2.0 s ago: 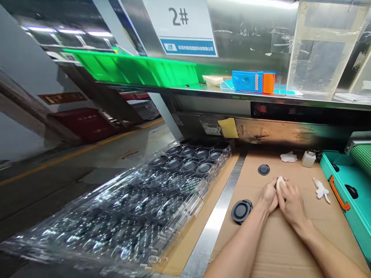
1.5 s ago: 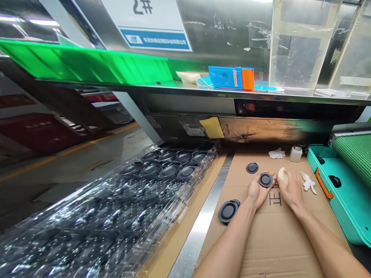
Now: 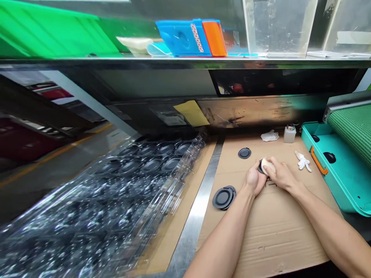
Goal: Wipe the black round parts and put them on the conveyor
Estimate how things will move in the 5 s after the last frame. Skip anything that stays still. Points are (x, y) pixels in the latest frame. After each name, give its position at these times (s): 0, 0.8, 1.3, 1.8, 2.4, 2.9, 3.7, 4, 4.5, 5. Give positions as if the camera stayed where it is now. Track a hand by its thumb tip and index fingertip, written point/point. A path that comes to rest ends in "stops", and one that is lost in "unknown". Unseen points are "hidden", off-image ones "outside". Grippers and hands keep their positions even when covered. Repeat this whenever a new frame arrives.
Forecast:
black round part: (261, 166) (259, 162) (262, 166) (264, 168) (267, 171) (270, 174) (270, 174) (270, 174) (261, 167) (261, 164)
cream half-round sponge: (267, 166) (278, 157) stops
white wiping cloth: (303, 161) (303, 161) (285, 151) (272, 162) (271, 166) (274, 167) (274, 166) (275, 166) (289, 155) (298, 154)
left hand: (261, 158)/(269, 156) (256, 155)/(260, 153) (253, 154)/(268, 158) (260, 160)/(270, 162) (262, 159)/(274, 169) (267, 158)/(276, 176) (268, 158)/(275, 177) (268, 159)/(276, 178) (256, 160)/(269, 165) (255, 154)/(268, 158)
right hand: (269, 163)/(270, 158) (285, 152)/(287, 150) (285, 152)/(284, 152) (271, 160)/(269, 160) (271, 165)/(271, 168) (273, 167)/(273, 171) (274, 167)/(274, 172) (274, 167)/(274, 172) (283, 153)/(281, 153) (297, 152)/(296, 152)

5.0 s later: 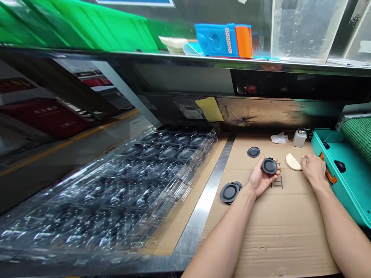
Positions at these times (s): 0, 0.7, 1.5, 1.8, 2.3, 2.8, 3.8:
black round part: (270, 166) (266, 163) (270, 164) (277, 168) (269, 163) (266, 168) (223, 190)
cream half-round sponge: (293, 162) (266, 169) (290, 158) stops
white wiping cloth: (306, 161) (316, 169) stops
left hand: (264, 156)/(277, 161) (263, 159)/(268, 157) (271, 161)/(270, 155) (284, 174)/(274, 150) (273, 163)/(270, 157) (268, 165)/(265, 161) (235, 193)/(232, 179)
right hand: (305, 158)/(304, 158) (270, 176)/(265, 173) (289, 164)/(289, 161) stops

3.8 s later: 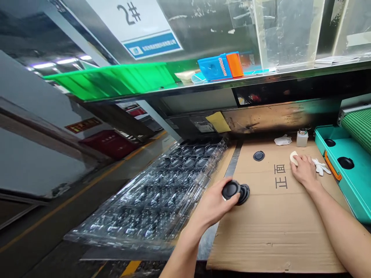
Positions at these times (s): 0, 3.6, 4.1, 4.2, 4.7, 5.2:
stack of black round parts: (242, 194) hidden outside outside (252, 254) (241, 199)
left hand: (241, 193)/(238, 180) (277, 273)/(277, 261) outside outside (257, 273)/(254, 237) (247, 210)/(244, 193)
right hand: (294, 163)/(294, 159) outside outside outside outside (291, 167)/(291, 169)

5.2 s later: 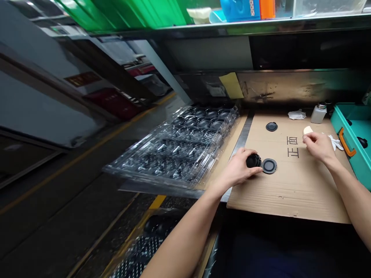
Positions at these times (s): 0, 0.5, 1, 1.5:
stack of black round parts: (254, 161) (268, 165) (276, 158) (271, 173)
left hand: (262, 169)/(259, 155) (268, 175)/(273, 160) (271, 165)/(279, 158) (273, 179)/(268, 167)

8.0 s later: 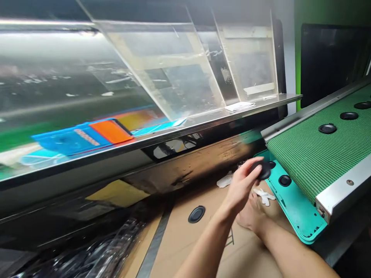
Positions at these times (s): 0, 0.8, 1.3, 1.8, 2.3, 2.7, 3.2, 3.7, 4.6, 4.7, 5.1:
cream half-round sponge: hidden (216, 214) (223, 208) (239, 198) (230, 220) (232, 222) hidden hidden hidden hidden hidden
white wiping cloth: (264, 196) (264, 196) (264, 196) (264, 196) (264, 196) (244, 195) (223, 219) (220, 224) (221, 219) (220, 225) (207, 233)
black round part: (261, 170) (206, 228) (213, 225) (210, 222) (202, 222) (203, 224) (216, 233) (217, 233) (214, 228) (213, 230) (211, 227)
left hand: (262, 168)/(263, 160) (205, 217)/(212, 213) (210, 216)/(216, 215) (201, 215)/(214, 211) (194, 217)/(204, 211) (194, 216)/(209, 213) (206, 220)/(222, 233) (206, 219)/(222, 230) (206, 216)/(220, 223) (205, 216)/(218, 226) (200, 219)/(221, 218)
right hand: (236, 209)/(235, 205) (213, 230)/(209, 221) (219, 225)/(216, 215) (239, 206)/(238, 196) (229, 208)/(232, 209) (240, 198)/(240, 197) (218, 222)/(218, 224) (216, 224)/(216, 229) (215, 217)/(221, 216) (215, 224)/(217, 223) (210, 237)/(205, 237)

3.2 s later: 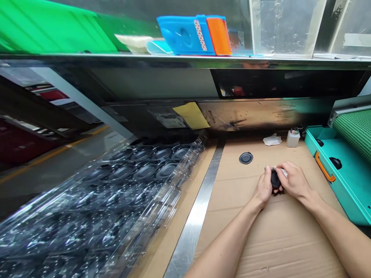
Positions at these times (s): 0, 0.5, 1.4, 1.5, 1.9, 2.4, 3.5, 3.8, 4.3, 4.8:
white wiping cloth: (282, 171) (278, 174) (283, 170) (281, 174) (271, 176) (279, 176) (277, 180) (281, 187) (279, 173) (304, 174)
black round part: (275, 179) (274, 180) (270, 175) (270, 176) (268, 173) (270, 174) (273, 174) (275, 176) (272, 175) (256, 167)
left hand: (270, 165)/(279, 182) (268, 165)/(276, 179) (264, 163)/(277, 173) (264, 162)/(276, 175) (262, 162)/(276, 170) (262, 163)/(278, 169) (269, 164)/(278, 173) (270, 165)/(280, 171) (266, 163)/(277, 169) (248, 159)/(261, 160)
right hand: (277, 171)/(274, 173) (274, 173)/(271, 177) (277, 167)/(278, 168) (275, 172)/(274, 172) (271, 180)/(264, 178) (274, 179)/(269, 178) (275, 176)/(271, 176) (276, 181)/(277, 187) (279, 173)/(276, 172) (275, 175)/(272, 169)

